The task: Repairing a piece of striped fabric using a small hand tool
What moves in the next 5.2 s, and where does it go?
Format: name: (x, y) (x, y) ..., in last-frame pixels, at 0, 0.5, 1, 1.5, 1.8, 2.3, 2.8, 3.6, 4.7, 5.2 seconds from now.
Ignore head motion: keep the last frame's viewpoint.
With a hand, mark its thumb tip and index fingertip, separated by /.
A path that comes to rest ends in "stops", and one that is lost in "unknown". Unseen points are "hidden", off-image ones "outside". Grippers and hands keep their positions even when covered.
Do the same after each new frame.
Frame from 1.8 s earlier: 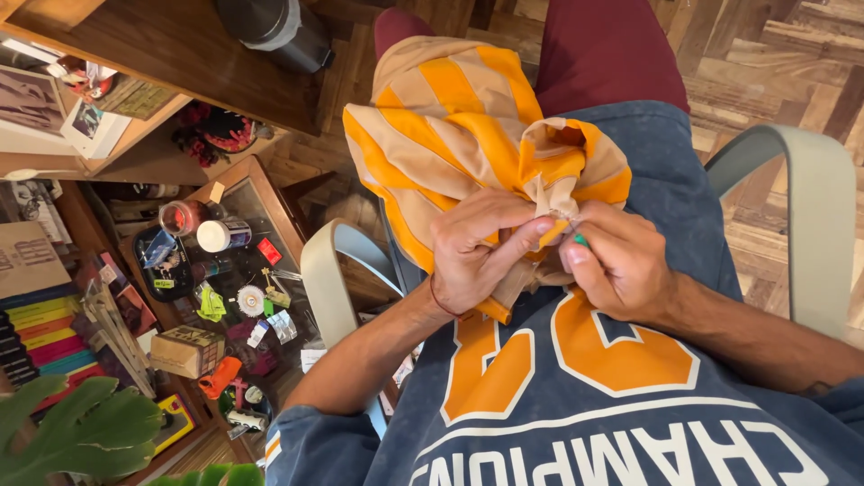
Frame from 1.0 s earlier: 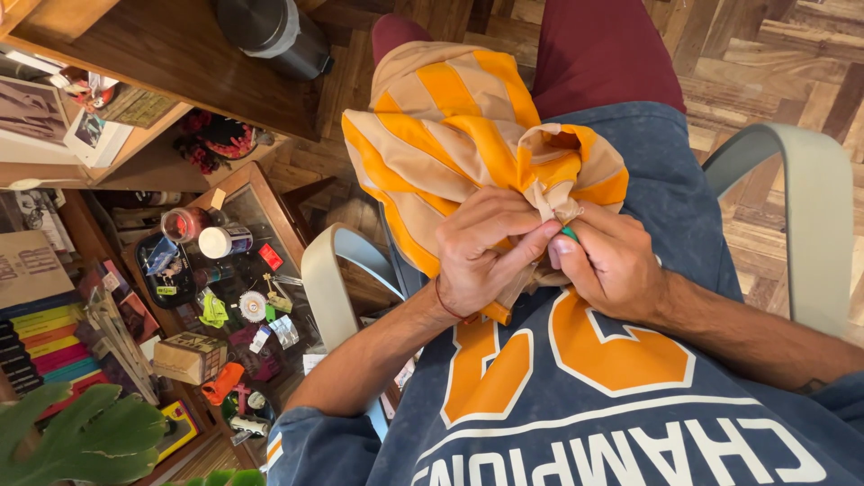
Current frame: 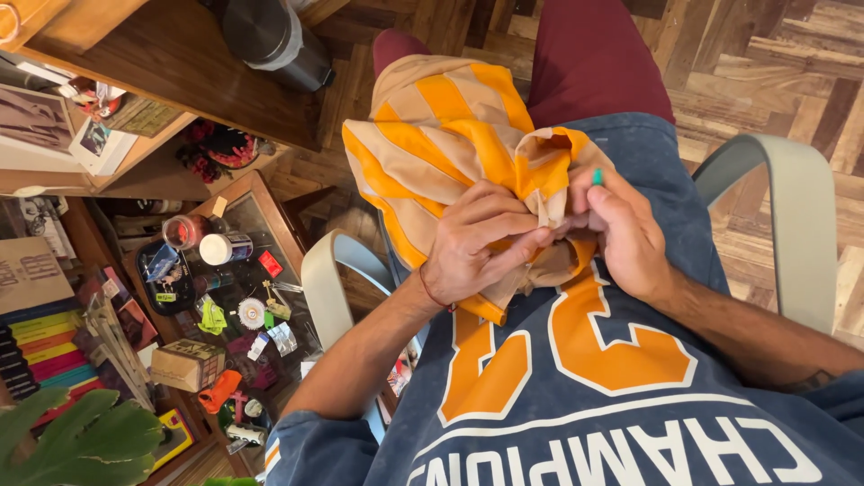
green-handled seam ripper: (597, 178) (634, 161) (630, 207) (646, 142) (583, 240) (563, 242) (564, 235) (587, 218) (650, 180) (649, 201)
left hand: (546, 228)/(544, 233) (524, 203)/(521, 210) (546, 216)/(541, 212) (538, 222)/(537, 211) (533, 220)/(526, 215) (541, 222)/(532, 220) (547, 228)/(540, 227) (533, 218)/(526, 219) (535, 222)/(534, 220) (544, 224)/(541, 228)
right hand: (598, 189)/(586, 211) (555, 203)/(621, 194) (546, 214)/(619, 230) (567, 206)/(636, 177) (578, 251)/(573, 260) (569, 244)/(574, 269) (567, 236)/(572, 267) (585, 221)/(579, 266) (565, 219)/(635, 207) (564, 229)/(637, 222)

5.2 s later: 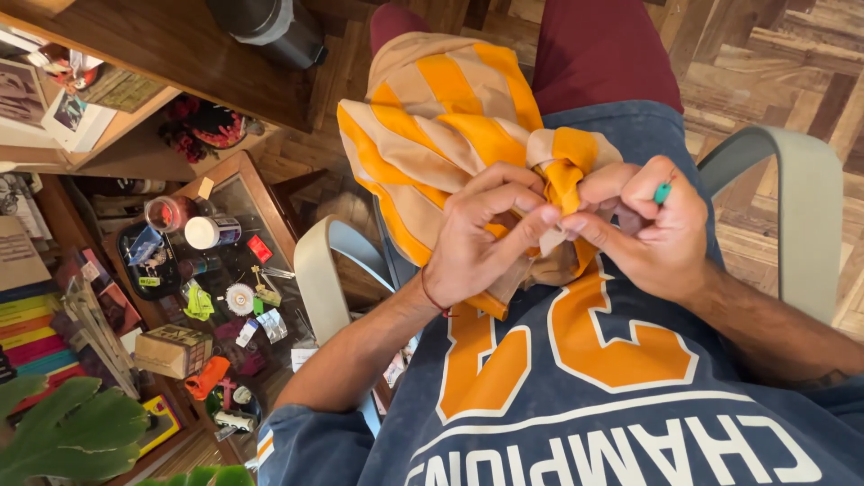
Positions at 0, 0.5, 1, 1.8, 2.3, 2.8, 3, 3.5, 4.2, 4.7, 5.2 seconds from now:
green-handled seam ripper: (661, 193) (640, 163) (586, 250) (577, 233) (577, 220) (641, 176) (652, 148) (658, 178) (641, 194) (581, 242) (570, 234)
left hand: (552, 214)/(548, 219) (539, 218)/(547, 206) (546, 221)/(541, 214) (553, 220)/(546, 218) (554, 222)/(555, 222) (547, 221)/(544, 223) (534, 212)/(531, 222) (541, 211)/(533, 205) (545, 225)/(546, 217) stops
right hand: (570, 220)/(648, 215) (601, 189)/(622, 197) (563, 243)/(567, 265) (578, 235)/(580, 259) (588, 218)/(585, 260) (563, 220)/(628, 204) (571, 192)/(636, 183) (560, 213)/(643, 202) (634, 199)/(620, 227) (568, 240)/(598, 275) (572, 234)/(596, 277)

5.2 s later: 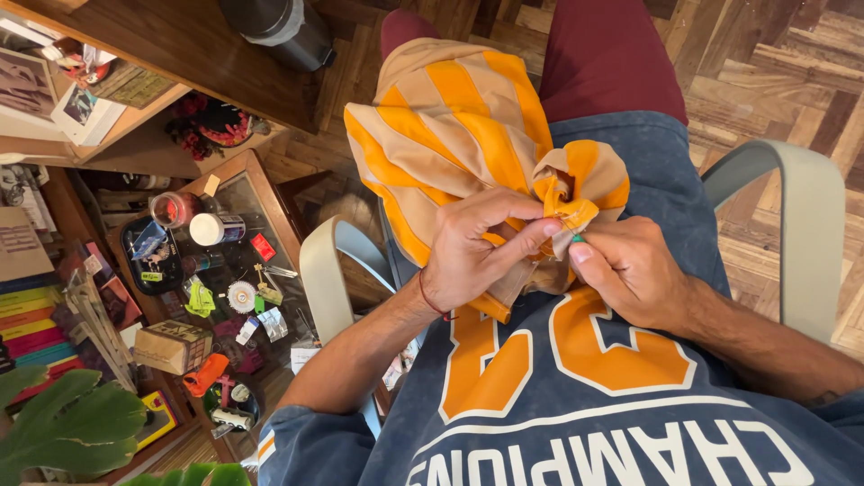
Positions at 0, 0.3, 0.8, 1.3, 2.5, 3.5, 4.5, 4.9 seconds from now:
green-handled seam ripper: (576, 239) (575, 236) (572, 234) (570, 227) (569, 234) (667, 166) (656, 171) (647, 192)
left hand: (555, 225)/(551, 221) (555, 225)/(552, 223) (562, 228)/(559, 233) (555, 221)/(553, 224) (538, 210)/(539, 216) (559, 226)/(557, 219) stops
right hand: (578, 239)/(601, 282) (579, 236)/(597, 280) (578, 233)/(586, 282) (580, 227)/(591, 277) (574, 235)/(586, 281) (584, 219)/(659, 208) (563, 229)/(641, 207) (553, 224)/(630, 226)

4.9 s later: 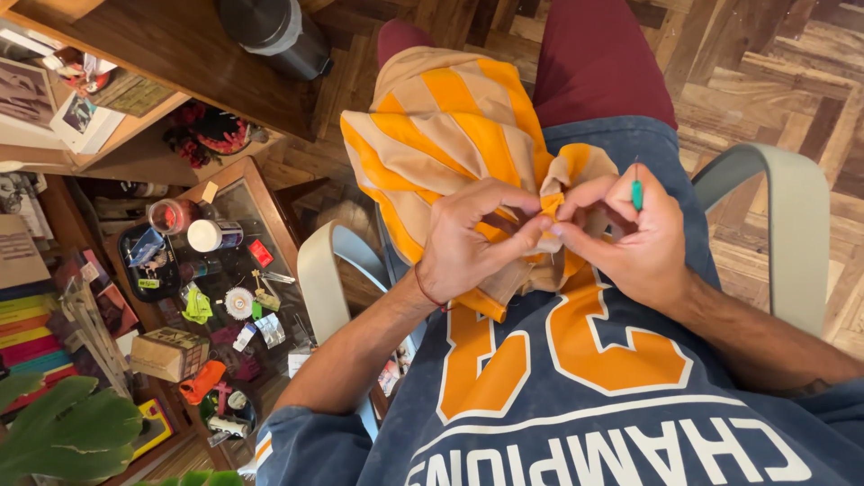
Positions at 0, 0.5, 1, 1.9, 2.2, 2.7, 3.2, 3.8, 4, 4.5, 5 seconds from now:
green-handled seam ripper: (636, 194) (648, 185) (578, 233) (570, 239) (570, 237) (572, 238) (570, 236) (569, 225) (566, 232) (568, 231) (572, 225)
left hand: (550, 223)/(543, 211) (544, 214)/(537, 218) (545, 219)/(540, 207) (552, 228)/(544, 216) (552, 228)/(544, 216) (549, 229)/(541, 218) (554, 225)/(552, 223) (550, 227)/(556, 226) (548, 221)/(545, 212) (549, 223)/(547, 220) (556, 224)/(555, 215)
right hand: (546, 226)/(621, 227) (558, 206)/(632, 220) (570, 238)/(584, 259) (566, 240)/(574, 258) (566, 239)/(572, 255) (567, 241)/(573, 255) (567, 240)/(570, 252) (576, 225)/(573, 262) (568, 230)/(569, 261) (569, 230)/(574, 258) (578, 223)/(574, 262)

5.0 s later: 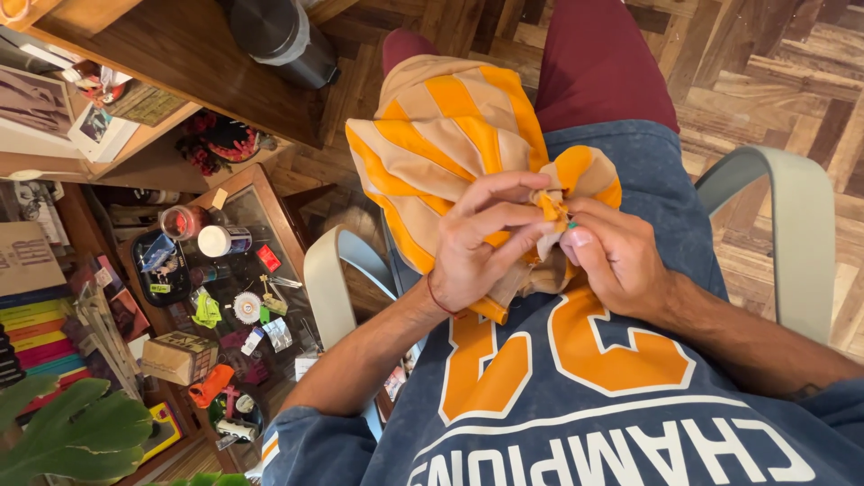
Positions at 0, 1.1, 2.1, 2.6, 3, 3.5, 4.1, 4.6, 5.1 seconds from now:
green-handled seam ripper: (571, 225) (614, 210) (619, 207) (578, 252) (580, 251) (576, 249) (572, 245) (571, 234) (570, 223)
left hand: (554, 224)/(553, 216) (543, 215)/(535, 223) (531, 222)/(534, 233) (542, 234)/(538, 236) (541, 234)/(537, 236) (542, 230)/(539, 235) (551, 239)/(545, 242) (547, 236)/(541, 241) (542, 230)/(536, 231)
right hand: (576, 223)/(574, 262) (543, 226)/(611, 237) (616, 202)/(611, 238) (580, 254)/(602, 282) (585, 247)/(604, 283) (578, 247)/(605, 282) (581, 241)/(584, 286) (581, 230)/(591, 287) (579, 217)/(604, 276)

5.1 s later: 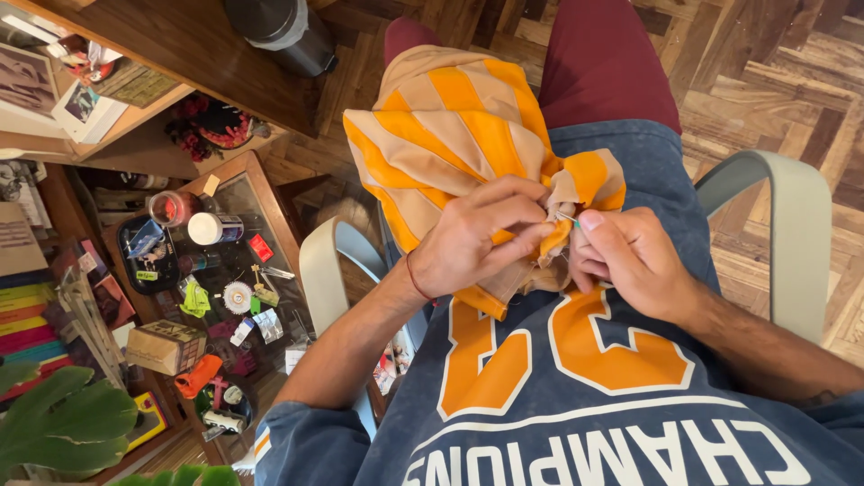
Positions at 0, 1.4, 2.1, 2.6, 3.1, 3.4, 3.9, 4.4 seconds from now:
orange and beige striped fabric: (475, 149) (473, 148) (503, 158) (523, 137) (528, 144) (517, 142) (535, 147) (531, 141)
green-handled seam ripper: (576, 221) (665, 159) (739, 71) outside (702, 47) (640, 87) (683, 136) (650, 212)
left hand: (550, 227)/(543, 228) (545, 215)/(545, 192) (458, 151)/(488, 141) (491, 4)/outside (637, 239)/(638, 227) (573, 199)/(572, 194) (575, 222)/(574, 211) (572, 223)/(568, 216)
right hand: (586, 215)/(608, 275) (569, 207)/(641, 189) (645, 143)/(703, 107) (759, 28)/(796, 4) (562, 7)/outside (581, 168)/(616, 138) (599, 213)/(656, 177) (644, 214)/(636, 241)

